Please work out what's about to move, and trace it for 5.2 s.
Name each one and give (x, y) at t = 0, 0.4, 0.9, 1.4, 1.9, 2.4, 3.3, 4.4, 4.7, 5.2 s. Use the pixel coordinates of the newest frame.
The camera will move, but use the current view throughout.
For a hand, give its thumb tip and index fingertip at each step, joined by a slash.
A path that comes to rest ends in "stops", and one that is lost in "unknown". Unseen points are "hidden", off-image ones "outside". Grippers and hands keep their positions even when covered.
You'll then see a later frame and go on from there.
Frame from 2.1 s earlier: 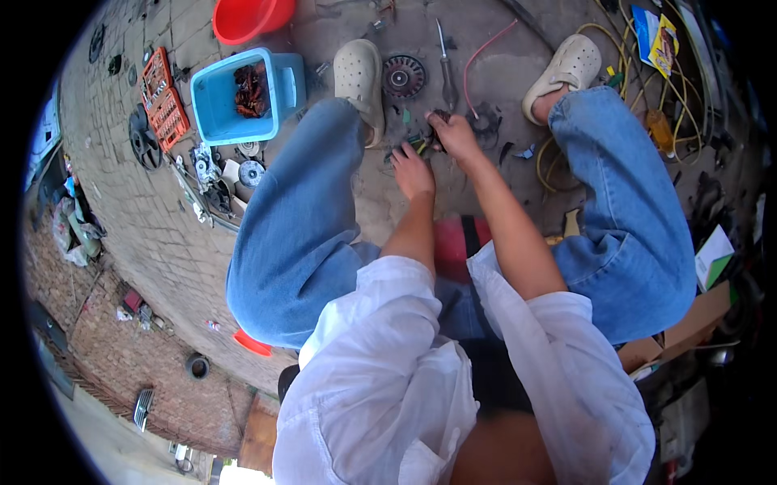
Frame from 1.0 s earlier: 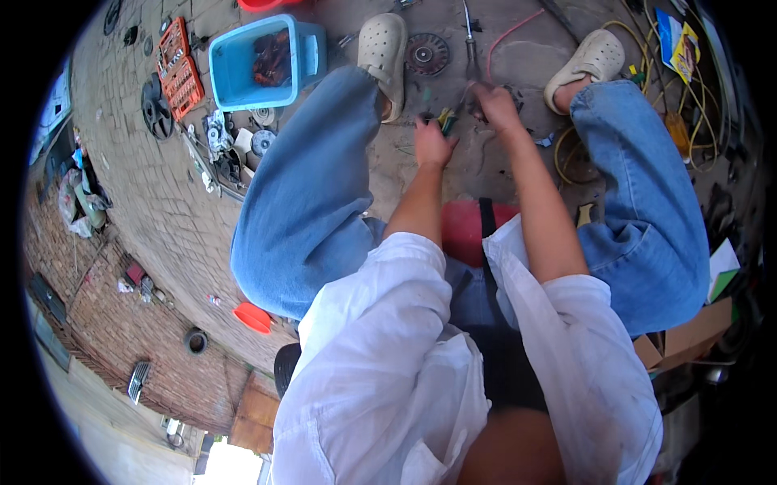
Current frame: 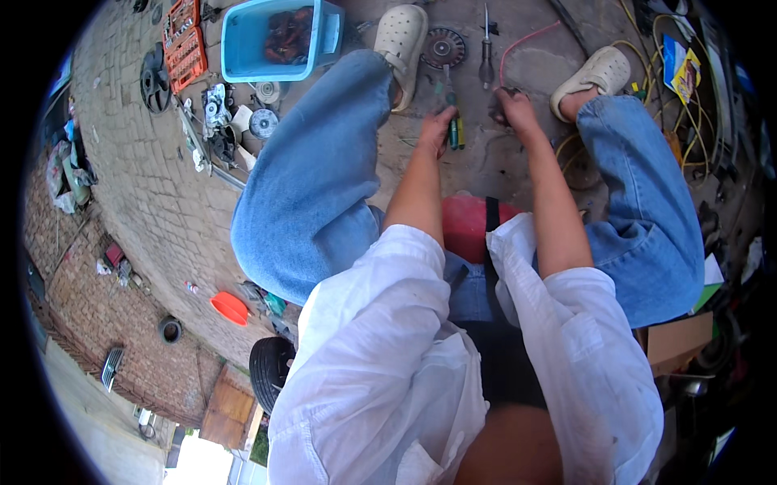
green and yellow pliers: (453, 115) (458, 114) (457, 104) (461, 103) (468, 101) (482, 96) (479, 83) (447, 115) (425, 139) (425, 139)
bundle of copper wire: (499, 107) (496, 110) (488, 116) (495, 115) (494, 114) (514, 110) (505, 111) (499, 109) (502, 117) (579, 280)
round motor stator: (444, 48) (444, 48) (444, 48) (444, 48) (444, 48) (444, 48) (444, 48) (444, 48) (477, 76) (508, 131)
left hand: (456, 108)/(454, 105) (462, 107)/(457, 102) (471, 107)/(468, 118) (470, 111)/(465, 117) (476, 108)/(479, 119) (492, 104)/(489, 110) (486, 93)/(479, 98) (452, 126)/(427, 117) (489, 78)/(472, 56) (529, 139)/(526, 100)
right hand: (494, 88)/(494, 106) (490, 92)/(489, 105) (483, 99)/(483, 111) (485, 97)/(492, 118) (489, 94)/(494, 112) (504, 92)/(507, 109) (501, 90)/(500, 104) (499, 76)/(494, 84) (508, 69)/(508, 78) (660, 258)/(634, 299)

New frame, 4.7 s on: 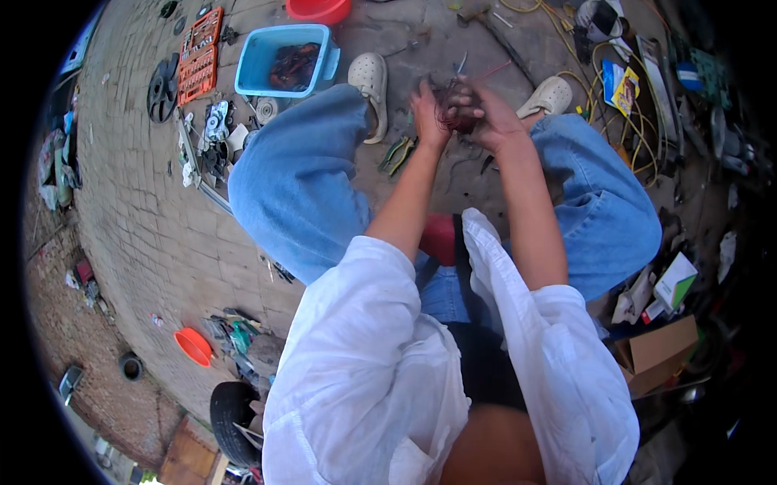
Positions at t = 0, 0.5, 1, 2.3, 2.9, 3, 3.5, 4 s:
bundle of copper wire: (460, 115) (524, 154) (554, 210) (723, 135) (416, 362) (387, 363) hidden hidden
round motor stator: (442, 97) (460, 127) (464, 141) (483, 167) (470, 152) (472, 153) (478, 168) (503, 229)
left hand: (451, 102)/(439, 86) (483, 134)/(478, 106) (494, 140)/(458, 83) (509, 180)/(486, 109) (497, 141)/(454, 111) (493, 142)/(450, 111) (502, 179)/(489, 110) (513, 234)/(545, 172)
right hand: (463, 79)/(463, 86) (564, 103)/(569, 149) (621, 155)/(622, 238) unknown

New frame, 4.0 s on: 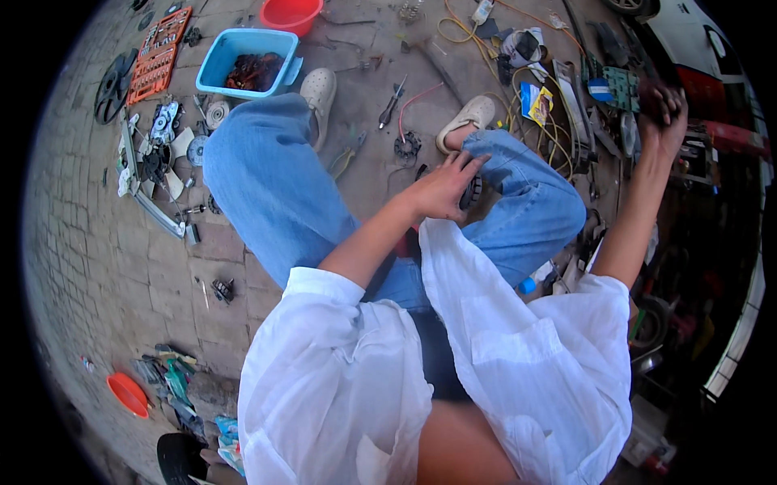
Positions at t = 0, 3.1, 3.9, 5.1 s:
bundle of copper wire: (656, 102) hidden (503, 164) (681, 73)
round motor stator: (469, 188) hidden hidden (376, 141)
left hand: (463, 213)/(488, 154) (497, 18)/(496, 23) outside/(489, 18) (480, 77)/(470, 81)

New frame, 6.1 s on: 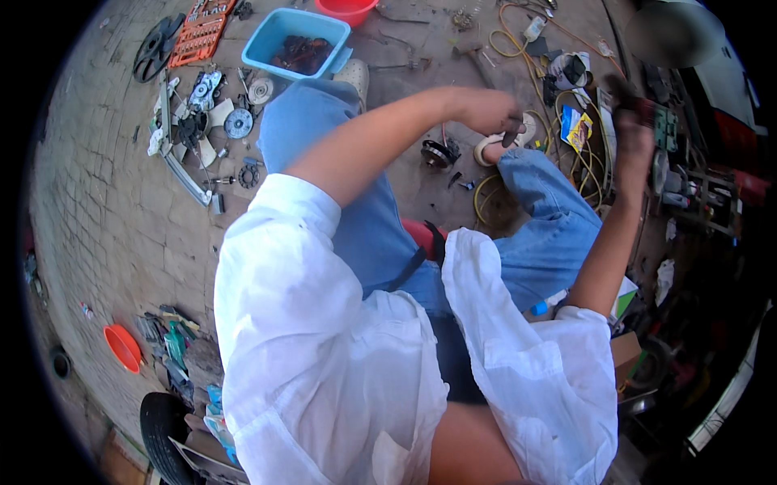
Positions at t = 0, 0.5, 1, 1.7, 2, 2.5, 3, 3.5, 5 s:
bundle of copper wire: (636, 112) (559, 136) (523, 166) (682, 146) (527, 191) (589, 108) (522, 128) (509, 185) (520, 240)
round motor stator: (436, 153) (436, 153) (436, 153) (436, 153) (436, 153) (439, 153) (441, 153) (449, 145) (490, 142)
left hand: (524, 137)/(518, 132) (493, 146)/(497, 147) (494, 144)/(501, 137) (522, 143)/(505, 140) (513, 113)/(492, 114) (487, 131)/(479, 131) (472, 148)/(474, 145) (449, 158)/(450, 153) (473, 156)/(486, 115)
right hand: (620, 122)/(617, 107) (613, 156)/(569, 112) (519, 169)/(513, 167) (703, 159)/(694, 135) (525, 204)/(530, 195) (562, 125)/(578, 123) (506, 130)/(505, 145) (496, 186)/(498, 197) (514, 269)/(526, 254)

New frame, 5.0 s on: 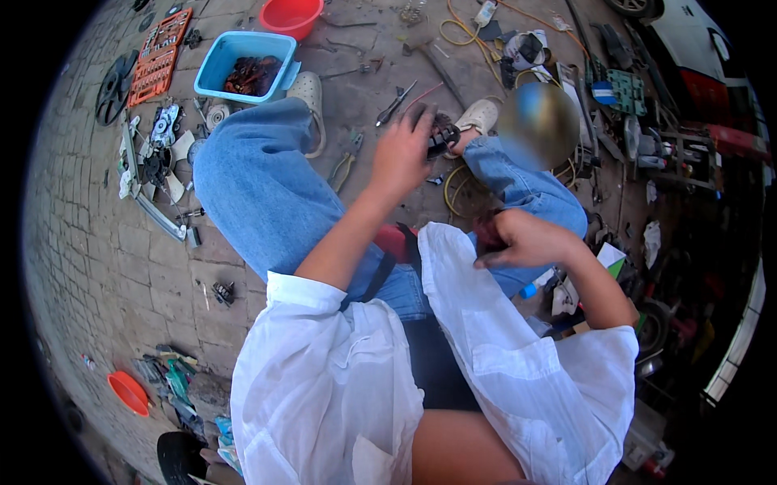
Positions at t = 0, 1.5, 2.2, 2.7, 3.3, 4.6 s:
green and yellow pliers: (347, 161) (347, 161) (347, 161) (347, 161) (347, 161) (354, 144)
bundle of copper wire: (489, 230) (596, 70) (507, 150) (408, 115) (364, 129) (381, 129)
round motor stator: (442, 136) (460, 142) (447, 161) (375, 103) (364, 97) (364, 97)
left hand: (428, 152)/(434, 108) (437, 162)/(459, 112) (434, 160)/(453, 128) (368, 104)/(383, 85) (352, 166)/(332, 148) (363, 148)/(357, 163)
right hand: (488, 260)/(499, 242) (594, 68)/(578, 34) (499, 178)/(513, 166) (390, 119)/(401, 122) (352, 129)/(360, 135) (371, 125)/(374, 133)

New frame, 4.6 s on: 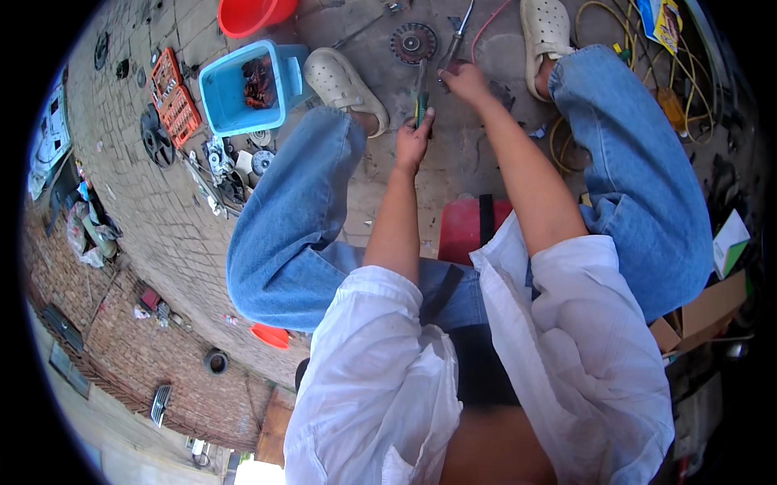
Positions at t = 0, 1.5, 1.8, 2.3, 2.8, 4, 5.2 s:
green and yellow pliers: (421, 103) (414, 93) (414, 71) (417, 76) (411, 69) (391, 75) (442, 177)
bundle of copper wire: (452, 72) hidden hidden hidden hidden hidden (474, 191)
left hand: (430, 112)/(430, 129) (413, 85)/(422, 103) (415, 70)/(427, 88) (426, 77)/(438, 101) (419, 70)/(437, 90) (409, 81)/(416, 86) (434, 134)/(444, 122)
right hand: (436, 72)/(445, 78) (421, 83)/(426, 80) (426, 72)/(430, 72) (434, 76)/(433, 77) (424, 73)/(433, 72) (399, 65)/(409, 64) (456, 201)/(463, 212)

